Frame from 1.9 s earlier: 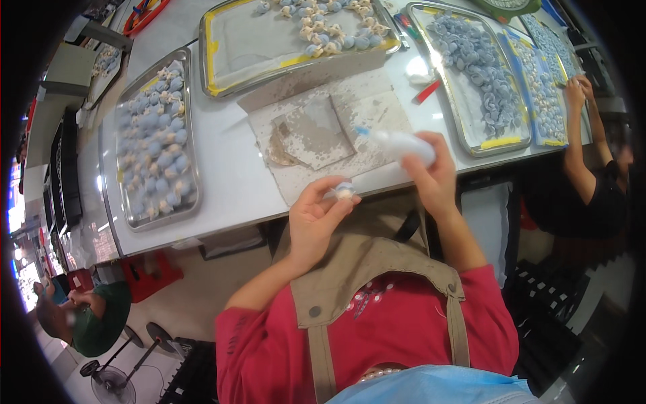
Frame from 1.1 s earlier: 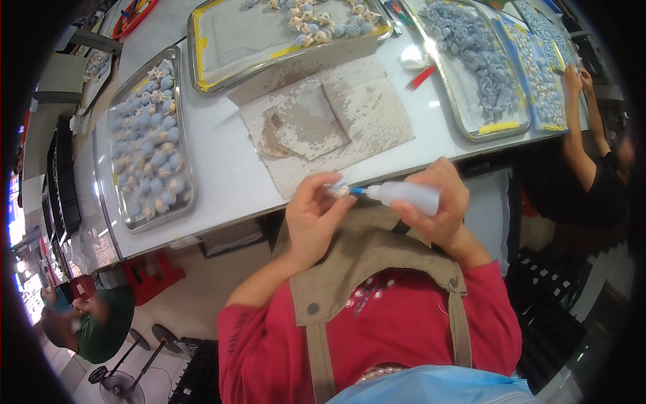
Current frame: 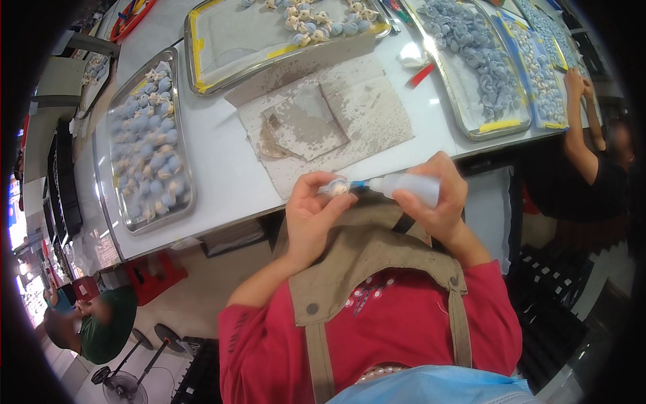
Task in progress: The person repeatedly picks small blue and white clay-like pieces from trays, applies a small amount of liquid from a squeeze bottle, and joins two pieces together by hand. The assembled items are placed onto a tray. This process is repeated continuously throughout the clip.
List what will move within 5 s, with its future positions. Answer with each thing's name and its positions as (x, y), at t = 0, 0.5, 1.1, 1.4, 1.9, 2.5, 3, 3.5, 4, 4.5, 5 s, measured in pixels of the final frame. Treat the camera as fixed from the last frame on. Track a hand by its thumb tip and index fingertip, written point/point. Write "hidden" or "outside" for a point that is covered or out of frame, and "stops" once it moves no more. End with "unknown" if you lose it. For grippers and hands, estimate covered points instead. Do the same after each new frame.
white squeeze bottle with blue tip: (407, 188) (380, 112) (371, 97) stops
small blue and cream figurine: (338, 187) (333, 184) (337, 181) (342, 181) (342, 183) (353, 185) (354, 187) (355, 190) (360, 202) stops
small blue shell piece: hidden hidden hidden hidden (475, 92) (365, 196) (356, 193) (356, 193) (359, 205) stops
left hand: (346, 198)/(334, 175) (340, 193)/(328, 171) (344, 190)/(333, 168) (350, 193)/(338, 170) (350, 195)/(339, 171) (351, 198)/(351, 173) (352, 201)/(352, 174) (354, 204)/(354, 180) (357, 215)/(360, 187) (357, 219)/(359, 197) (352, 215)/(352, 194)
right hand: (395, 190)/(415, 176) (386, 108)/(392, 103) (457, 46)/(455, 28) (467, 99)/(469, 77) (473, 105)/(478, 82) (364, 210)/(371, 187) (365, 204)/(371, 188) (370, 200)/(376, 194) (367, 214)/(350, 177) (366, 216)/(349, 187) (367, 213)/(345, 184)

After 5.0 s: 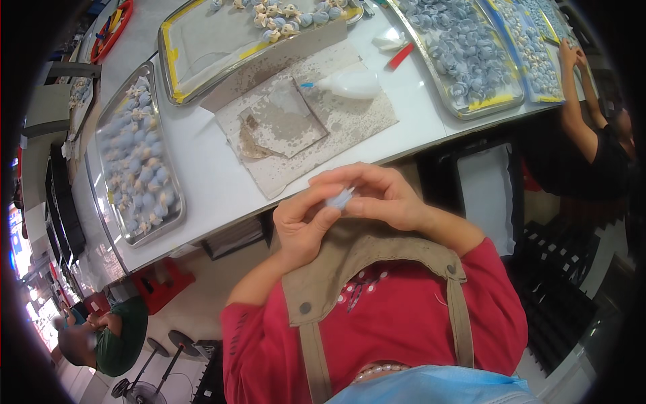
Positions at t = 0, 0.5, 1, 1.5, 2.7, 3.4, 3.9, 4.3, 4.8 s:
white squeeze bottle with blue tip: (349, 85) (349, 85) (349, 85) (349, 85) (388, 190) (392, 183) (392, 175) (340, 96) (341, 84)
left hand: (336, 210)/(335, 188) (329, 200)/(329, 178) (171, 93)/(167, 85) (236, 30)/(244, 12) (332, 202)/(316, 177) (330, 198)/(317, 177) (322, 197)/(312, 176) (318, 196)/(307, 173) (332, 194)/(322, 171)
right hand: (350, 208)/(325, 179) (344, 194)/(322, 168) (375, 92)/(372, 82) (370, 91)/(372, 72) (377, 196)/(396, 178) (380, 188)/(399, 173) (381, 181)/(397, 164) (352, 95)/(360, 86) (454, 63)/(462, 51)

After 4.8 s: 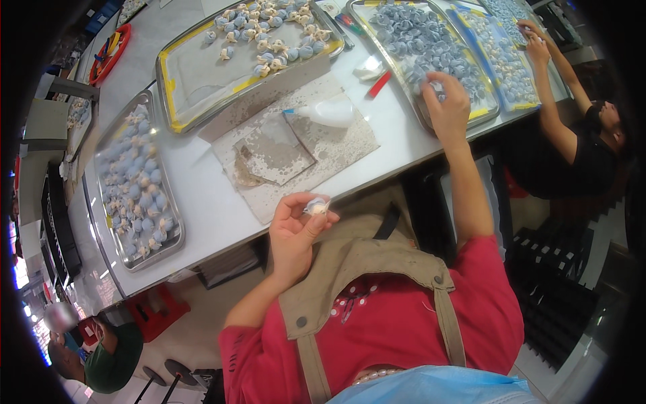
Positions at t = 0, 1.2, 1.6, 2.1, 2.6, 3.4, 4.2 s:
small blue and cream figurine: (317, 206) (319, 202) (319, 205) (321, 206) (321, 211) (319, 208) (329, 213)
small blue shell piece: (436, 88) (323, 214) (319, 210) (322, 210) (322, 213) (319, 210) (329, 216)
right hand: (429, 86)/(436, 74) (340, 224)/(335, 211) (340, 217)/(332, 208) (340, 215)/(334, 203) (344, 219)/(338, 210) (342, 216)/(339, 208) (335, 225)/(322, 189)

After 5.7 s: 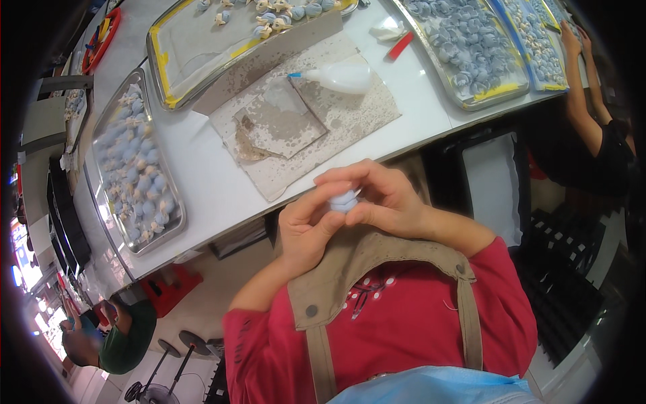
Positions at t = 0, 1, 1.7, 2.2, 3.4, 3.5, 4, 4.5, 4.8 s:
metal tray with yellow-taped liner: (245, 28) (245, 28) (245, 28) (245, 28) (241, 16) (242, 15) (246, 17) (243, 19) (249, 20)
pile of blue and cream figurines: (278, 14) (278, 14) (278, 14) (278, 14) (278, 14) (278, 14) (230, 17) (236, 22) (207, 28)
left hand: (341, 217)/(343, 186) (339, 213)/(346, 192) (165, 162)/(149, 149) (119, 137)/(109, 130) (174, 88)/(161, 69) (180, 86)/(165, 65) (185, 83)/(172, 69) (294, 23)/(293, 3) (230, 57)/(228, 40)
right hand: (347, 221)/(330, 179) (343, 219)/(335, 185) (366, 134)/(361, 126) (361, 128)/(361, 121) outside outside (211, 26)/(215, 3) (344, 18)/outside (259, 6)/outside

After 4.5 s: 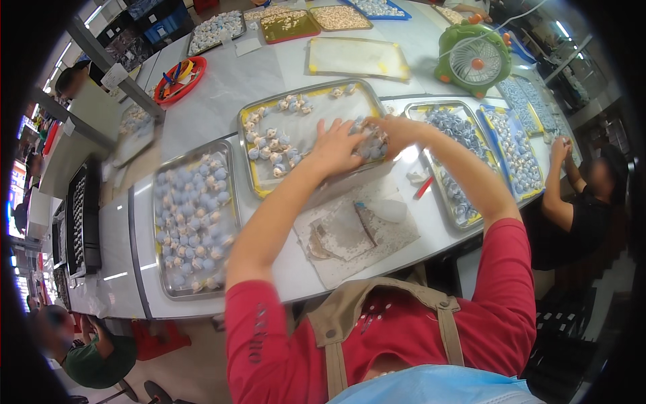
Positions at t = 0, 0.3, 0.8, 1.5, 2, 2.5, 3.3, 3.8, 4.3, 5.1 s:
white squeeze bottle with blue tip: (387, 209) (387, 209) (387, 209) (387, 209) (386, 215) (405, 240) (414, 256) (415, 273) stops
pile of blue and cream figurines: (315, 141) (292, 137) (288, 147) stops
small blue and cream figurine: hidden hidden hidden hidden hidden (360, 258) (363, 271) stops
left hand: (357, 158)/(359, 140) (306, 170)/(306, 154) (274, 199)/(270, 181) (306, 173)/(298, 165) (295, 165)/(293, 154) (360, 267)/(356, 248) (366, 276)/(362, 259) (370, 286)/(363, 266) stops
right hand: (389, 160)/(364, 124) (335, 135)/(325, 114) (365, 133)/(352, 109) (383, 197)/(380, 183) (386, 224)/(391, 205) (405, 243)/(406, 233) (412, 261)/(416, 247) (407, 280)/(420, 262) (401, 284)/(415, 267) (403, 278)/(417, 263)

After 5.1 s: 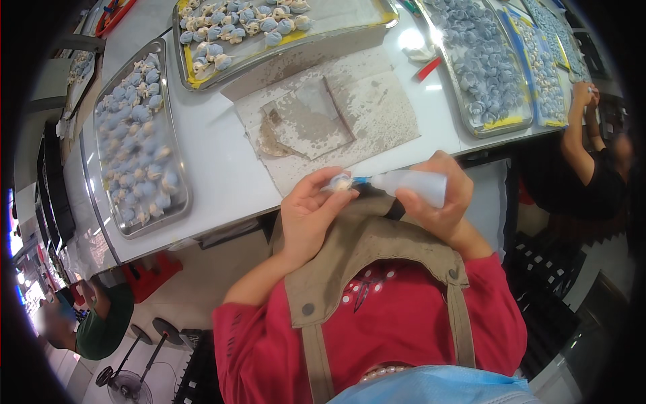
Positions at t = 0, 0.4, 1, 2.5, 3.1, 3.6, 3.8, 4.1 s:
white squeeze bottle with blue tip: (411, 186) (414, 170) (376, 88) stops
small blue and cream figurine: (340, 182) (334, 180) (337, 176) (347, 171) (350, 171) (349, 174) (354, 181) (357, 191)
small blue shell piece: hidden hidden (472, 79) (358, 185) (351, 175) (349, 177) (355, 183) (356, 194)
left hand: (344, 194)/(339, 169) (336, 189)/(330, 165) (338, 187)/(332, 161) (348, 183)/(346, 152) (352, 186)/(351, 156) (350, 190)/(351, 166) (353, 193)/(355, 167) (354, 206)/(355, 178)
right hand: (395, 191)/(417, 172) (405, 168)/(420, 153) (455, 67)/(458, 63) (364, 191)/(366, 172) (369, 186)/(370, 169) (370, 188)/(371, 178) (372, 175)/(373, 145) (363, 208)/(344, 170)

